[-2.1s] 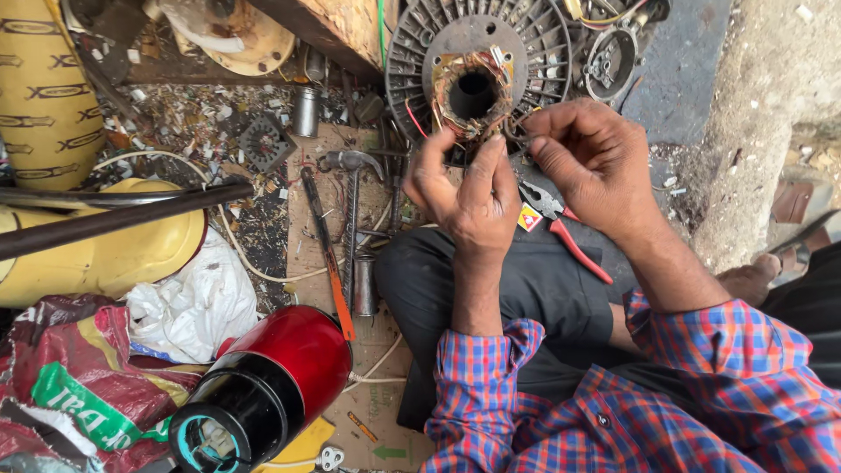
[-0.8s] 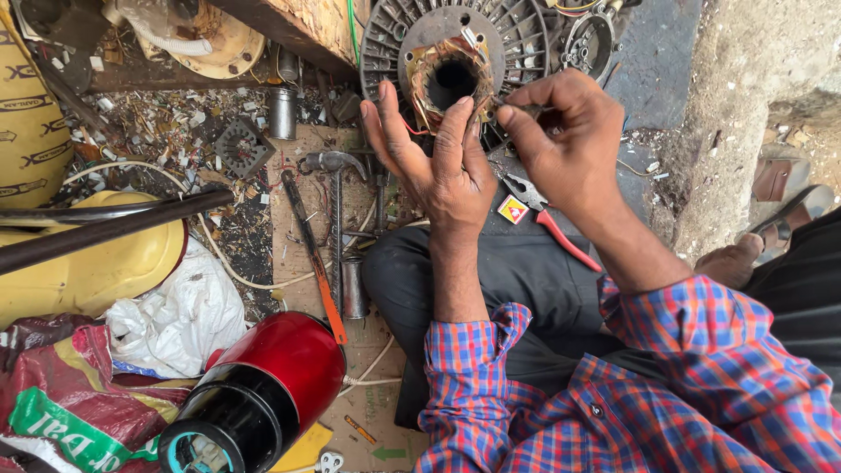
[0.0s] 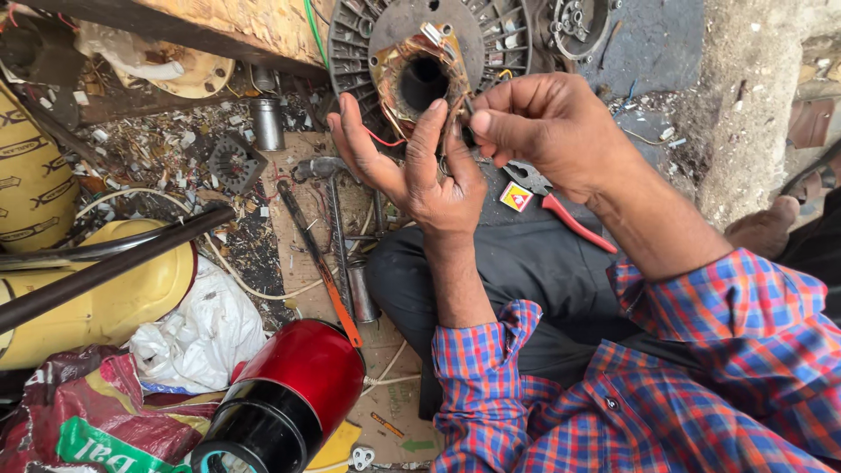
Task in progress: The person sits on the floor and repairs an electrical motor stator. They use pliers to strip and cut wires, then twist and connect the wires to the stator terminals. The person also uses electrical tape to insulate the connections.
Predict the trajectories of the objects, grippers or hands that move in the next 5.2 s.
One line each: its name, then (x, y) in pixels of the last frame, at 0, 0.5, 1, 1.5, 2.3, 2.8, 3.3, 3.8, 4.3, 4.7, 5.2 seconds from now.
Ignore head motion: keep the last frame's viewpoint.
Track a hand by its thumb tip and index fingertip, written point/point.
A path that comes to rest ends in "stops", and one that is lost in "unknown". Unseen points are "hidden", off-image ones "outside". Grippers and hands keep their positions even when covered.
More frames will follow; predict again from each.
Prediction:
thin dark-sleeved stator lead wire: (465, 116) (466, 105) (477, 118) (481, 124) (475, 122) (475, 120) (484, 118) (483, 116) (481, 116) (480, 117) (465, 126)
left hand: (448, 116)/(438, 101) (445, 114)/(437, 99) (448, 159)/(432, 139) (491, 146)/(476, 139) (479, 142)/(470, 138) (477, 149)/(473, 143) (435, 175)/(421, 161) (469, 133)/(467, 133) (475, 140)/(465, 134) (494, 142)/(490, 138) (458, 154)/(457, 156)
right hand: (478, 123)/(474, 125) (481, 124)/(477, 126) (498, 131)/(491, 131) (504, 140)/(499, 130) (497, 142)/(502, 127) (502, 135)/(504, 132) (512, 125)/(513, 132) (517, 116)/(517, 119) (512, 106)/(515, 111) (503, 132)/(510, 127) (561, 39)/(570, 27)

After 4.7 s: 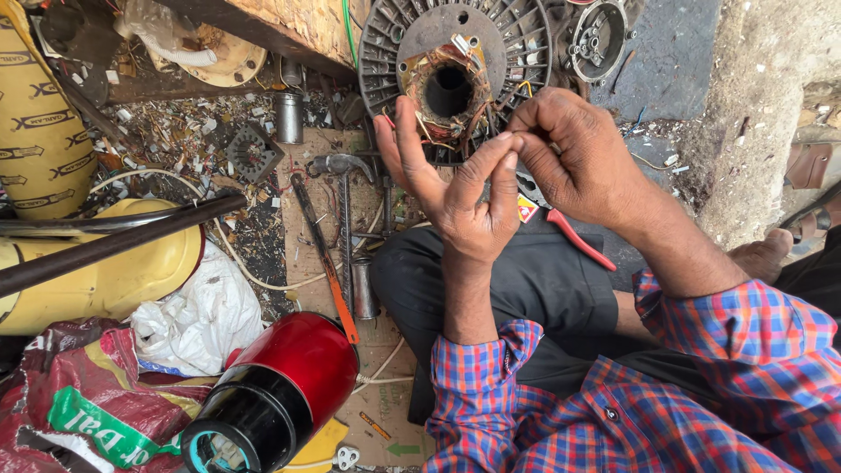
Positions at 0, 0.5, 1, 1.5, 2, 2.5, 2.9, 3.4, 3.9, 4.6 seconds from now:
thin dark-sleeved stator lead wire: (497, 124) (482, 131) stops
left hand: (508, 148)/(505, 143) (473, 156)/(472, 159) (484, 152)/(476, 148) (481, 156)/(479, 154) (493, 158)/(488, 157) (485, 159)/(483, 159) (487, 157)/(485, 158) (479, 152)/(476, 149) (492, 160)/(484, 159) (484, 162)/(480, 165)
right hand: (517, 140)/(524, 136) (578, 58)/(588, 48) (502, 147)/(511, 142) (556, 75)/(572, 85) (513, 144)/(515, 131) (556, 76)/(552, 99) (505, 148)/(495, 148) (537, 99)/(538, 113) (499, 150)/(508, 144) (516, 136)/(522, 116)

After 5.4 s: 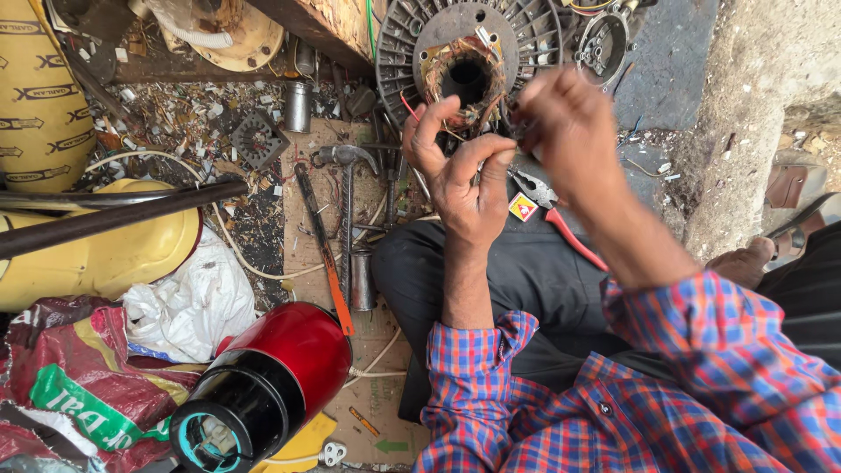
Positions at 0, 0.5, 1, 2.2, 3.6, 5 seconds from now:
left hand: (512, 147)/(507, 145) (500, 143)/(492, 139) (490, 143)/(485, 138) (494, 142)/(487, 138) (503, 153)/(504, 151) (502, 163)/(499, 151)
right hand: (538, 85)/(534, 91) (519, 132)/(519, 138) (528, 115)/(524, 121) (530, 113)/(546, 122) (505, 126)/(507, 137) (569, 232)/(587, 209)

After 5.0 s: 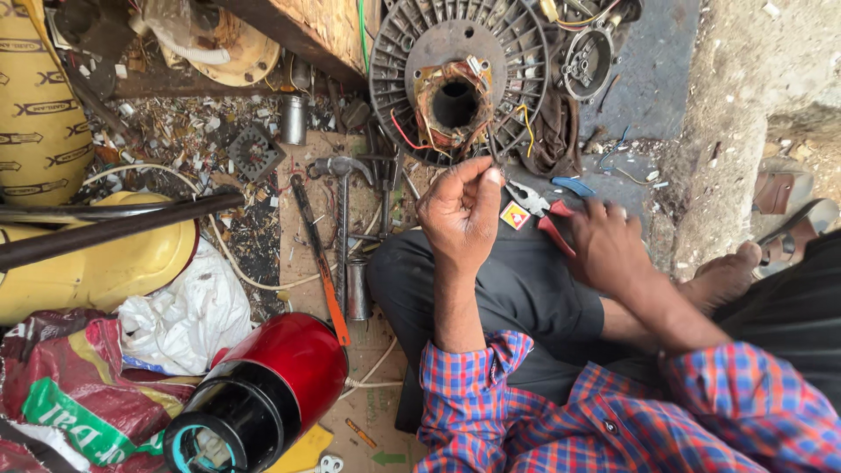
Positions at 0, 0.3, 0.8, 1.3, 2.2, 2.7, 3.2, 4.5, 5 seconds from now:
red-handled pliers: (551, 215) (553, 218) (578, 218) (574, 202) (538, 236) (544, 230) (571, 243) hidden (557, 242)
left hand: (492, 173)/(489, 161) (497, 174)/(491, 161) (499, 171)/(492, 162) (497, 170)/(490, 160) (498, 163)/(495, 157) (491, 162)/(487, 156) (483, 166)/(481, 159) (477, 167)/(474, 158) (523, 234)/(511, 204)
right hand: (561, 240)/(579, 217) (581, 264)/(587, 238) (610, 274)/(587, 253) (615, 249)/(585, 207) (550, 314)/(545, 289) (559, 295)/(544, 275) (591, 260)/(589, 247) (501, 176)/(499, 178) (561, 257)/(569, 224)

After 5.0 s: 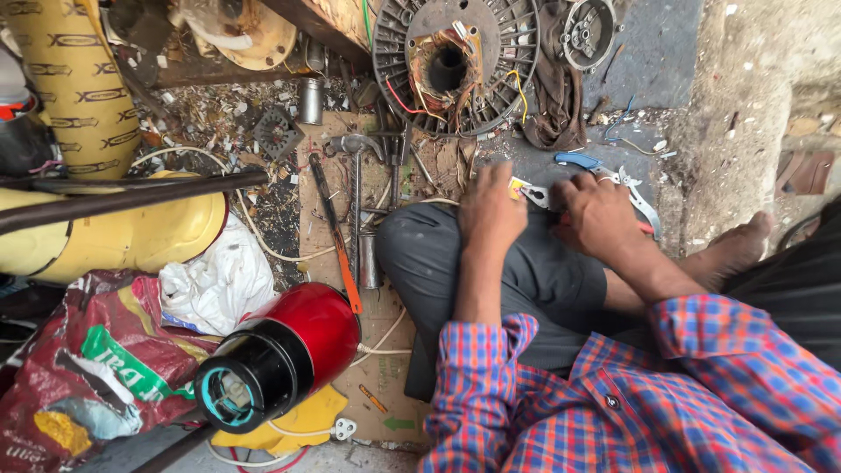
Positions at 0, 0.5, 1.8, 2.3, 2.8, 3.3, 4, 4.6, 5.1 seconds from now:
small yellow and red matchbox: (515, 188) (549, 180) (554, 181) (545, 175) (545, 158) (544, 158) (550, 154) (549, 155) (539, 158)
matchstick: hidden hidden hidden (532, 178) (501, 200) (522, 165) hidden hidden hidden
left hand: (519, 197)/(507, 168) (554, 188)/(546, 158) (543, 196)/(545, 182) (534, 181)/(523, 174) (508, 169)/(517, 151) (518, 168)/(518, 151) (458, 173)/(456, 169) (449, 154)/(459, 137) (488, 160)/(494, 146)
right hand: (559, 221)/(566, 189) (550, 200)/(558, 164) (560, 152)/(543, 155) (568, 156)/(533, 151) (566, 147)/(552, 130) (564, 151)/(550, 141) (564, 145)/(557, 132) (562, 154)/(549, 142) (555, 149)/(543, 140)

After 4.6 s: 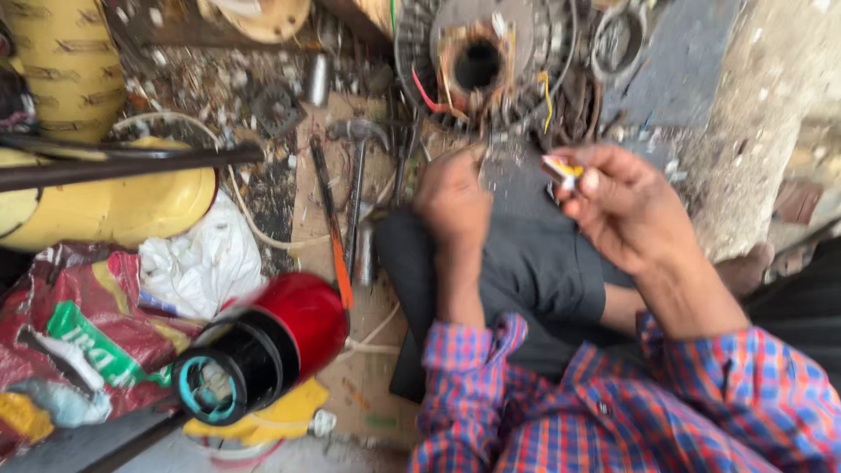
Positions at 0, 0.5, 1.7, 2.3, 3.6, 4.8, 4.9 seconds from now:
small yellow and red matchbox: (562, 169) (552, 172) (518, 144) stops
left hand: (466, 161)/(480, 146) (507, 172)/(515, 159) (480, 138)/(450, 129) (488, 133)/(456, 123) (482, 130)/(447, 118) stops
right hand: (586, 176)/(573, 160) (579, 170)/(567, 158) (539, 108)/(543, 97) (549, 111)/(542, 103) (556, 106)/(547, 99) (556, 107)/(551, 106) (556, 106)/(552, 107)

